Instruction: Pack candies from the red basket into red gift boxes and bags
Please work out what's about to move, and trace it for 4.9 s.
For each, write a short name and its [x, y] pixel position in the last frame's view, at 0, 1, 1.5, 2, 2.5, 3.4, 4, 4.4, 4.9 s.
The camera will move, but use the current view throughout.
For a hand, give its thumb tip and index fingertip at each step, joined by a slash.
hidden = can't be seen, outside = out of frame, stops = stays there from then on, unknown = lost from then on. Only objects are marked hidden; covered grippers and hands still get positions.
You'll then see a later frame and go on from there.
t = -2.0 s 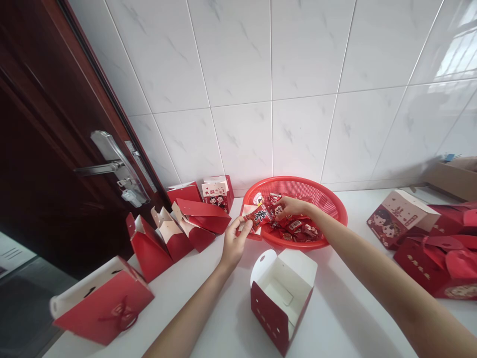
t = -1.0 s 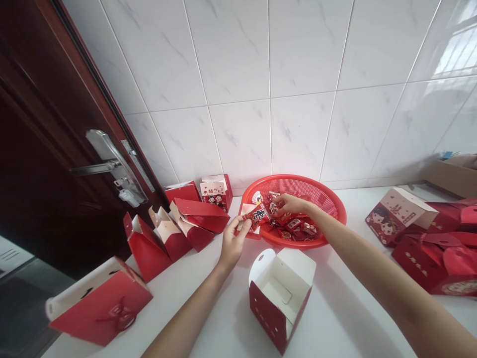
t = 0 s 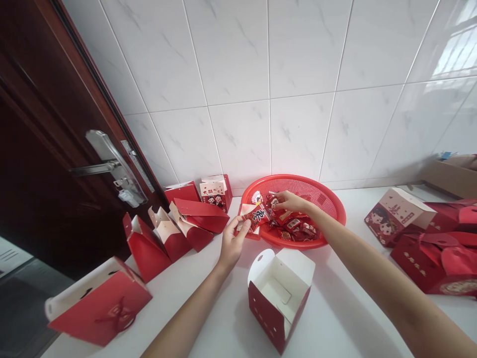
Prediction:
small red gift box with white lining: [279, 299] [279, 299] [279, 299] [279, 299] [281, 303] [288, 307] [290, 308] [296, 315] [300, 317]
bunch of red wrapped snacks: [253, 217] [253, 218] [272, 219] [292, 231] [284, 260] [291, 296] [291, 298] [295, 301] [298, 306]
left hand: [251, 219]/[252, 224] [246, 219]/[247, 213] [252, 226]/[248, 202] [270, 242]/[265, 222] [277, 322]/[267, 288] [278, 346]/[258, 312] [279, 347]/[262, 310] [283, 355]/[267, 310] [283, 355]/[270, 308]
right hand: [272, 209]/[274, 208] [264, 224]/[261, 215] [289, 212]/[282, 205] [304, 222]/[293, 206] [285, 249]/[280, 241] [293, 288]/[298, 296] [296, 285]/[304, 285] [303, 288]/[294, 286] [301, 294]/[298, 293]

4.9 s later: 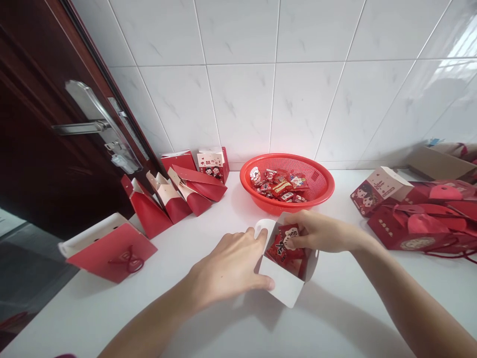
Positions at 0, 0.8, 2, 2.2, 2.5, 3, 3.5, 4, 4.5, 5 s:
small red gift box with white lining: [286, 263] [285, 263] [291, 273] [293, 273] [291, 265] [269, 245] [272, 248] [268, 247] [268, 251] [268, 253]
bunch of red wrapped snacks: [287, 250] [287, 251] [290, 262] [269, 244] [269, 244] [269, 244] [269, 244] [269, 244] [269, 244] hidden
left hand: [273, 283]/[263, 254] [273, 282]/[264, 252] [277, 291]/[271, 247] [274, 288]/[274, 247] [263, 275]/[275, 236] [252, 243]/[261, 211] [246, 252]/[267, 211] [264, 247]/[270, 213] [251, 257]/[266, 221] [269, 249]/[266, 204]
right hand: [290, 243]/[287, 243] [292, 239]/[287, 240] [302, 250]/[305, 259] [301, 233]/[308, 237] [308, 228]/[325, 239] [286, 225]/[294, 231] [293, 248]/[302, 247] [284, 254]/[289, 243] [283, 266]/[277, 253] [290, 265]/[275, 251]

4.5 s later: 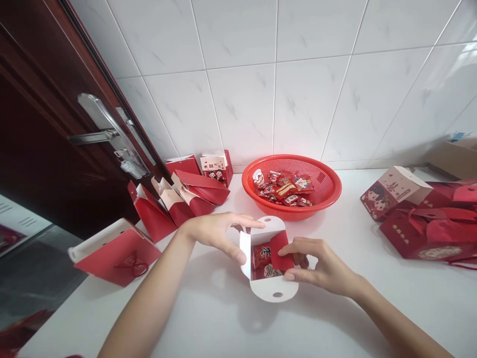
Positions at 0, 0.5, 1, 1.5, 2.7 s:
small red gift box with white lining: [269, 260] [270, 261] [267, 262] [267, 263] [286, 257]
left hand: [250, 266]/[268, 227] [271, 256]/[268, 209] [261, 246]/[266, 248] [267, 254]/[264, 249] [277, 258]/[281, 244]
right hand: [284, 277]/[279, 261] [291, 277]/[277, 259] [280, 248]/[278, 242] [282, 246]/[278, 241] [284, 257]/[286, 245]

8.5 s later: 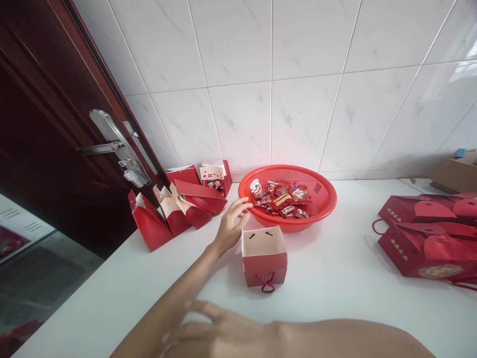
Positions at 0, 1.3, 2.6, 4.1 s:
red candy packet with white label: hidden hidden [281, 181] [267, 186]
left hand: [248, 212]/[254, 209] [242, 225]/[250, 223] [243, 224]/[251, 223] [256, 201]/[254, 211]

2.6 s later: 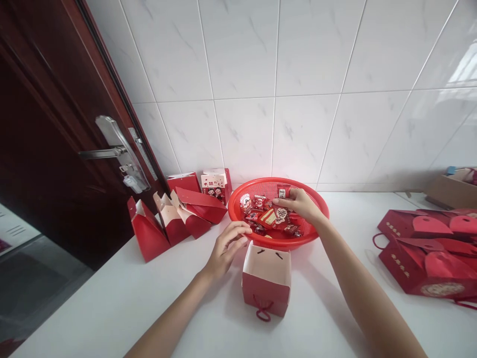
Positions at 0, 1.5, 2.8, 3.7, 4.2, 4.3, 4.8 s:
red candy packet with white label: [284, 193] [271, 198] [272, 205] [266, 202] [261, 197] [264, 200] [267, 204]
left hand: [246, 236]/[253, 234] [260, 212]/[257, 223] [265, 206]/[264, 202] [261, 205]/[262, 200] [256, 201]/[250, 190] [259, 204]/[253, 191] [266, 206]/[267, 200]
right hand: [270, 201]/[281, 205] [266, 198]/[266, 204] [273, 211]/[272, 203] [277, 202]/[262, 198] [277, 192]/[273, 190] [271, 197]/[268, 194] [268, 209]/[267, 204]

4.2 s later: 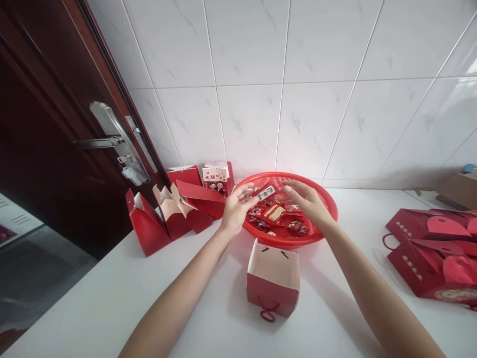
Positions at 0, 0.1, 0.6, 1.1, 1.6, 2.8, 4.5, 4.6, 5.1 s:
red candy packet with white label: [266, 193] [269, 196] [273, 200] [249, 183] [241, 181] [240, 181] [241, 181] [242, 181] [245, 183]
left hand: [260, 197]/[254, 185] [263, 200]/[257, 186] [272, 203]/[272, 195] [251, 187]/[246, 188] [238, 187]/[237, 189] [239, 186]/[237, 188] [241, 186]/[237, 189] [242, 187]/[238, 189] [244, 187]/[241, 185]
right hand: [284, 188]/[279, 186] [277, 193]/[274, 189] [274, 205]/[273, 200] [278, 228]/[260, 207] [274, 206]/[275, 206] [292, 186]/[289, 179] unknown

